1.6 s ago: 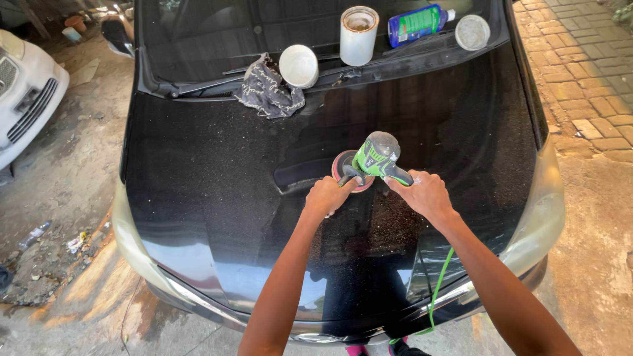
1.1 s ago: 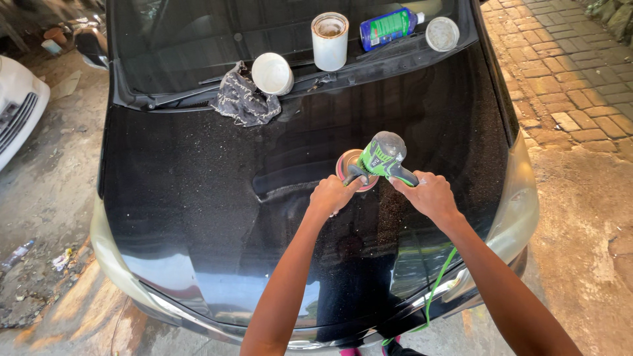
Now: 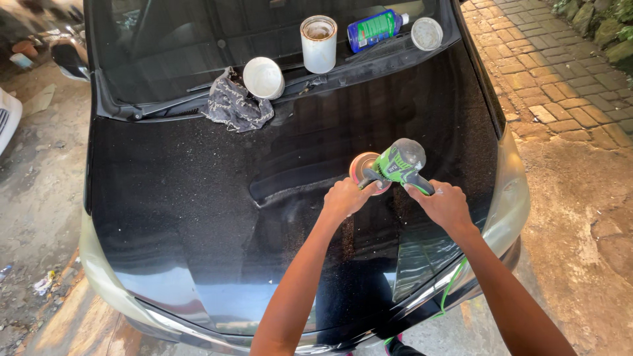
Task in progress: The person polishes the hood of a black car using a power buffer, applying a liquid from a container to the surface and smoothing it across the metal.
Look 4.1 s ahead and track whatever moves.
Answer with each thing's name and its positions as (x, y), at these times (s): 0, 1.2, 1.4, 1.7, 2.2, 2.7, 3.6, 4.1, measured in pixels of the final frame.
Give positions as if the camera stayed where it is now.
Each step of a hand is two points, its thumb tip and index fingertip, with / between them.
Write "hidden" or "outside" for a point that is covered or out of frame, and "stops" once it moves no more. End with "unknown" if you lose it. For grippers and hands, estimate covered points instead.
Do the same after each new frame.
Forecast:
green and grey power buffer: (395, 166) (271, 189) (254, 196) (229, 214) (273, 203) (335, 188) (422, 177) (408, 194)
left hand: (382, 187)/(354, 195) (263, 211)/(251, 231) (245, 218)/(236, 244) (221, 237)/(213, 267) (264, 224)/(252, 249) (324, 210)/(302, 225) (410, 197)/(378, 204) (393, 213)/(363, 219)
right hand: (408, 189)/(425, 197) (289, 207)/(313, 206) (271, 213)/(296, 208) (248, 228)/(273, 222) (291, 220)/(312, 218) (349, 210)/(368, 217) (435, 202)/(448, 217) (418, 219)/(434, 236)

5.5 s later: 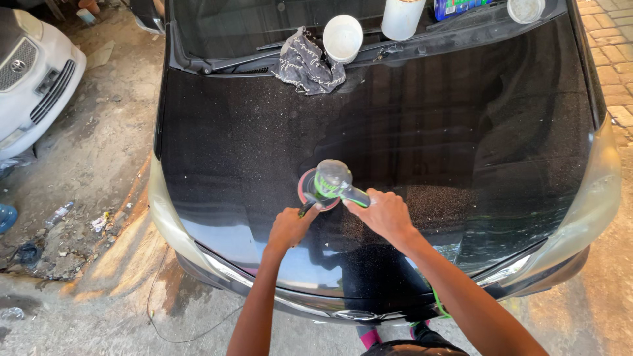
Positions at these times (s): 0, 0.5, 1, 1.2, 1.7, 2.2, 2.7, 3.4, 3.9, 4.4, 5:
green and grey power buffer: (329, 184) (350, 188) (419, 184) (451, 186) (489, 185) (494, 135) (516, 79) (528, 25) (515, 62) (485, 113) (467, 157)
left hand: (320, 206)/(303, 231) (339, 208)/(321, 234) (406, 206)/(375, 220) (434, 206)/(399, 214) (471, 202)/(432, 210) (480, 154)/(444, 177) (501, 97)/(467, 124) (513, 43)/(480, 72) (501, 81)/(470, 111) (472, 134)/(444, 160) (456, 178)/(425, 204)
right hand: (347, 204)/(371, 203) (368, 209)/(389, 209) (435, 210)/(451, 220) (463, 214)/(478, 229) (501, 212)/(520, 231) (513, 159)/(531, 171) (531, 102)/(550, 112) (543, 43)/(564, 56) (533, 81)/(555, 89) (506, 134)/(532, 141) (488, 179)/(516, 191)

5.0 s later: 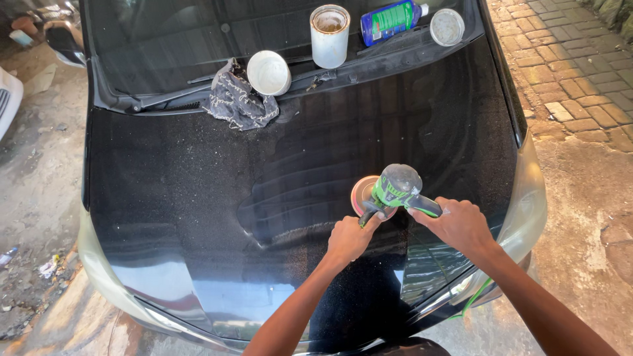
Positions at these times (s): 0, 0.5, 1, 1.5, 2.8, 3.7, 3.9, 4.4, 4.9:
green and grey power buffer: (393, 191) (379, 160) (388, 99) (390, 71) (378, 193) (357, 192) (357, 171) (353, 119) (358, 78)
left hand: (384, 213)/(361, 239) (369, 181)/(350, 209) (379, 120)/(359, 149) (380, 90)/(361, 117) (370, 217)/(354, 238) (348, 217)/(334, 246) (347, 194)/(334, 225) (346, 141)/(330, 171) (350, 99)/(334, 127)
right hand: (413, 212)/(440, 219) (398, 180)/(422, 182) (405, 118)/(428, 125) (404, 88)/(427, 93) (400, 213)/(424, 215) (377, 214)/(405, 214) (377, 191)/(405, 193) (372, 138)/(397, 140) (374, 95)/(399, 96)

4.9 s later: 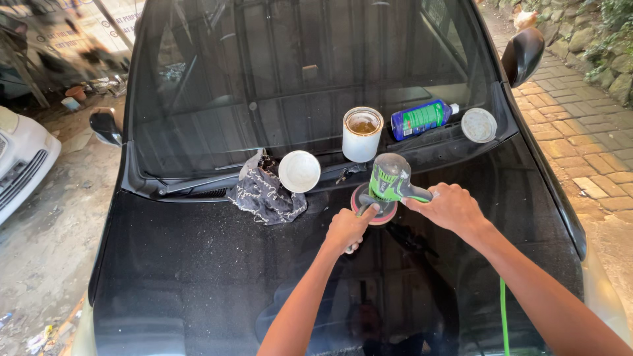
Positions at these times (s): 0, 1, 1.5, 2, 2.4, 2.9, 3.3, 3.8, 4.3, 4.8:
green and grey power buffer: (387, 183) (369, 278) (370, 325) (356, 335) (352, 291) (352, 226) (361, 186) (352, 194) (344, 276) (343, 355)
left hand: (378, 206)/(359, 234) (362, 309)/(347, 338) outside outside (343, 322)/outside (345, 252)/(329, 284) (354, 211)/(336, 241) (345, 219)/(330, 250) (338, 313)/(327, 340) outside
right hand: (405, 202)/(432, 202) (394, 304)/(426, 301) outside/(430, 353) outside/(395, 352) (379, 318)/(409, 307) (374, 246)/(401, 241) (381, 205)/(405, 204) (372, 212)/(398, 208) (370, 302)/(403, 297) outside

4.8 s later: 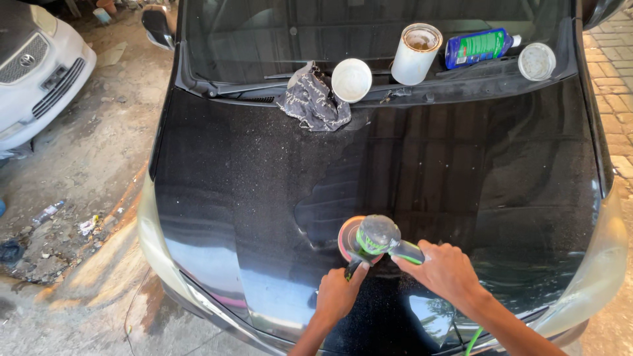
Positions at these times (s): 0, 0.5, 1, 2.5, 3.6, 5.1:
green and grey power buffer: (375, 238) (356, 222) (364, 160) (397, 199) (434, 188) (438, 194)
left hand: (367, 265)/(352, 288) (349, 247)/(335, 278) (356, 182)/(342, 212) (390, 225)/(370, 247) (427, 212)/(405, 235) (427, 218)/(407, 236)
right hand: (398, 261)/(424, 257) (377, 241)/(405, 239) (382, 178)/(407, 174) (419, 222)/(446, 225) (457, 211)/(482, 216) (459, 218)/(488, 224)

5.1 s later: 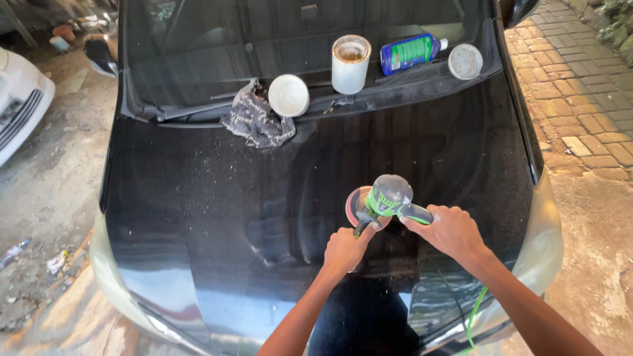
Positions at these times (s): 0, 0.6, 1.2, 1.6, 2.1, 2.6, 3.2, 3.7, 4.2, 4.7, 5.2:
green and grey power buffer: (385, 200) (362, 285) (391, 269) (411, 292) (422, 259) (430, 246) (449, 137) (447, 112) (411, 218) (360, 258) (274, 271)
left hand: (375, 224)/(361, 244) (354, 315)/(342, 338) (382, 297)/(365, 317) (400, 318)/(379, 338) (411, 285)/(389, 303) (419, 272)/(397, 288) (444, 157)/(416, 182) (439, 132)/(411, 155) (401, 244)/(383, 260) (347, 286)/(333, 301) (268, 299)/(260, 323)
right hand: (406, 222)/(434, 224) (387, 313)/(412, 303) (416, 297)/(439, 297) (446, 325)/(427, 311) (443, 290)/(464, 296) (455, 285)/(453, 273) (467, 157)/(488, 166) (464, 130)/(485, 140) (432, 244)/(455, 249) (379, 285)/(405, 287) (293, 293)/(320, 286)

